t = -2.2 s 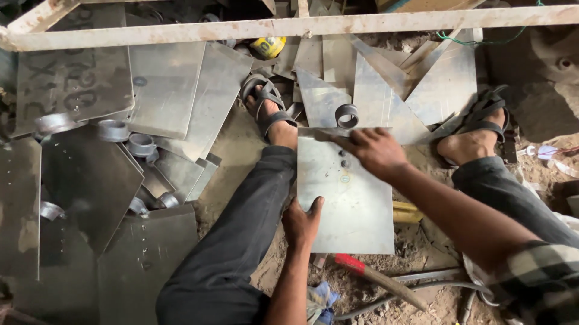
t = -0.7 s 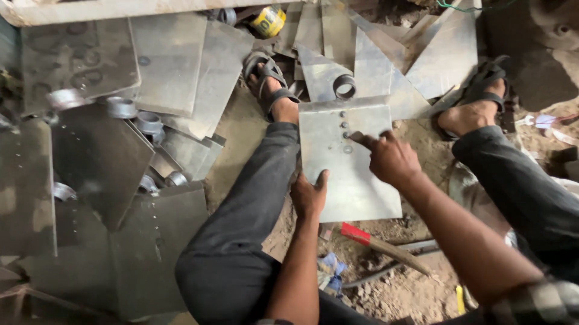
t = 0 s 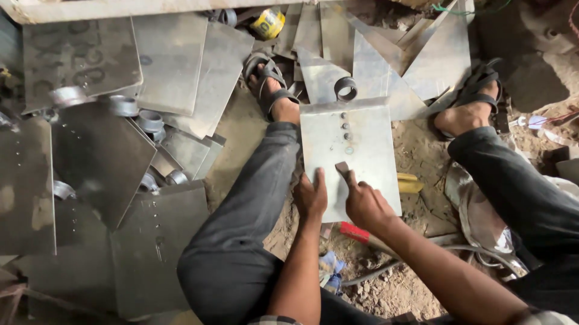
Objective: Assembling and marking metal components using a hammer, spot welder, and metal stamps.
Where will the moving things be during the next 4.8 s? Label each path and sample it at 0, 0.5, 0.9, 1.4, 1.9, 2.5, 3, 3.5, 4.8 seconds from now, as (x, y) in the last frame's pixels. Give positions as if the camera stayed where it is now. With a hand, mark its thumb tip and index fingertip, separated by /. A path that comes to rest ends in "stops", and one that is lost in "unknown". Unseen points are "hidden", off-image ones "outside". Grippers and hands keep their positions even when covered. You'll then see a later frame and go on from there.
flat metal chisel: (347, 176) (338, 187) (323, 175) (331, 168) (345, 153) (367, 162) (337, 126) (371, 118) (340, 122)
left hand: (324, 170)/(314, 174) (310, 168)/(313, 172) (303, 168)/(316, 174) (305, 169)/(316, 179) (327, 170)/(316, 172) (333, 176)/(315, 175) stops
right hand: (353, 190)/(354, 165) (350, 207)/(337, 171) (336, 194)/(319, 162) (345, 186)/(327, 155) (351, 175)/(342, 142) (370, 174)/(366, 150) (351, 139)/(336, 120) (388, 128)/(374, 115) (351, 149)/(335, 125)

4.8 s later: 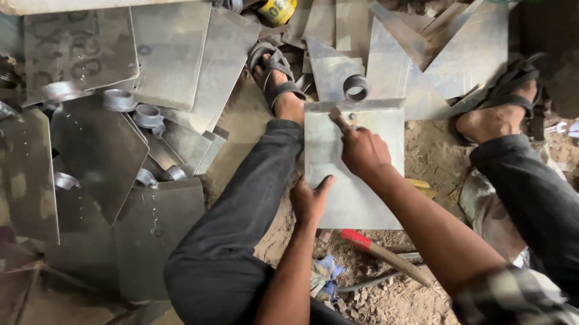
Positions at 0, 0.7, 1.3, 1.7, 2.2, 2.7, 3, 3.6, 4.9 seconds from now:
riveted metal plate with ring socket: (354, 165) (353, 159) (380, 158) (386, 161) (362, 187) (387, 128) (348, 159) (355, 168) (356, 164)
flat metal chisel: (341, 122) (446, 199) (452, 199) (440, 186) (396, 176) (439, 147) (369, 173) (371, 172) (355, 161)
left hand: (334, 178)/(316, 175) (316, 165)/(313, 178) (329, 169)/(336, 179) (355, 179)/(357, 181) (362, 175)/(363, 172) (406, 209)/(401, 195) (353, 188)/(352, 182) (321, 178)/(320, 180) (323, 174)/(321, 176)
right hand: (352, 150)/(336, 125) (438, 213)/(449, 188) (430, 204)/(421, 201) (416, 217)/(415, 216) (385, 220)/(389, 211) (401, 200)/(405, 191) (353, 219)/(360, 202) (378, 186)/(377, 170) (360, 181)/(349, 151)

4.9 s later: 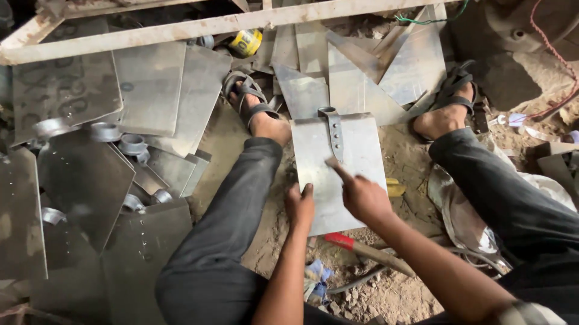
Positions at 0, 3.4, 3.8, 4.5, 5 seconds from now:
flat metal chisel: (339, 170) (418, 175) stops
left hand: (311, 185)/(309, 187) (332, 204)/(332, 206) (338, 203)/(338, 206) (337, 197)/(336, 200) (336, 196)/(335, 198)

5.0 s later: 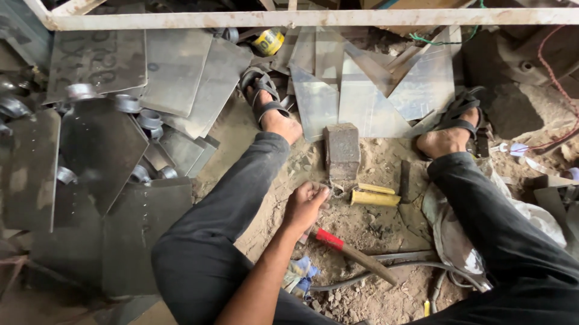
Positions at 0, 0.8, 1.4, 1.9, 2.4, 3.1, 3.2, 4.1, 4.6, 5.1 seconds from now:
metal plate with black lettering and ring socket: (98, 63) (98, 63) (103, 68) (106, 71) (153, 91) (362, 131) (365, 132) (367, 133) (366, 130) (362, 137)
left hand: (326, 190)/(325, 193) (276, 173)/(268, 162) (115, 109)/(94, 73) (106, 113)/(101, 109) (112, 133)/(99, 105) (318, 157)/(316, 156) (317, 155)/(315, 153) (312, 160)/(301, 127) (306, 178)/(293, 145) (307, 167)/(299, 139)

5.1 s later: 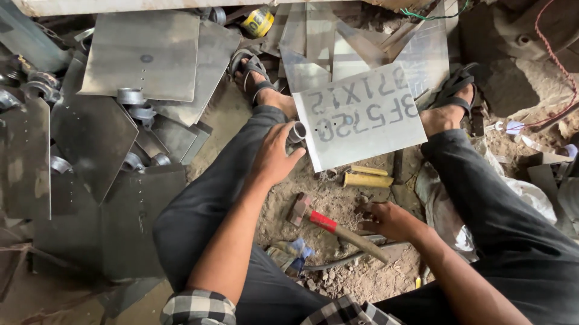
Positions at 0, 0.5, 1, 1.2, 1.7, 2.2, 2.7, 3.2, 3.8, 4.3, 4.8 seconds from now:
small metal-handled hammer: (369, 239) (369, 239) (369, 239) (369, 239) (369, 239) (369, 232) (376, 191) (360, 172) (349, 147) stops
left hand: (302, 150)/(293, 121) (302, 147)/(291, 118) (301, 149)/(290, 118) (301, 149)/(290, 117) (303, 152)/(289, 116) (303, 151)/(286, 116) (307, 146)/(294, 120) (307, 148)/(295, 136) (309, 146)/(296, 136) (310, 150)/(296, 139) (311, 151)/(301, 139)
right hand: (360, 225)/(355, 209) (366, 220)/(363, 214) (377, 243)/(372, 232) (381, 240)/(374, 232) (379, 234)/(375, 230) (373, 238)/(370, 227) (391, 211)/(392, 209) (376, 195)/(372, 205) (362, 167)/(362, 180) (356, 167)/(359, 178) (354, 163)/(358, 177)

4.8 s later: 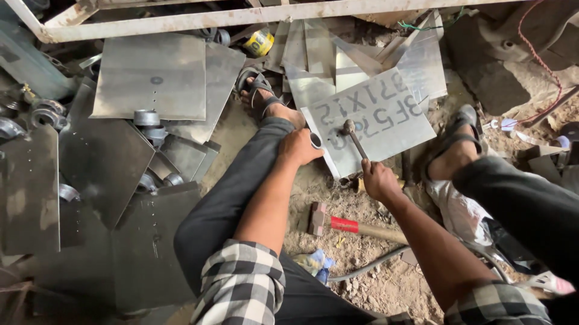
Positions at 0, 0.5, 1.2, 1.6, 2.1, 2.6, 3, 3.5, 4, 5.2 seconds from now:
small metal-handled hammer: (357, 144) (357, 136) (364, 135) (363, 134) (363, 137) (365, 139) (362, 133) (365, 138) (361, 137) (358, 138)
right hand: (365, 158)/(368, 173) (367, 151)/(377, 163) (376, 151)/(383, 171) (375, 152)/(380, 165) (374, 154)/(381, 172) (376, 153)/(381, 171) (376, 149)/(382, 167) (374, 156)/(379, 172) (372, 155)/(379, 170) (368, 154)/(375, 169)

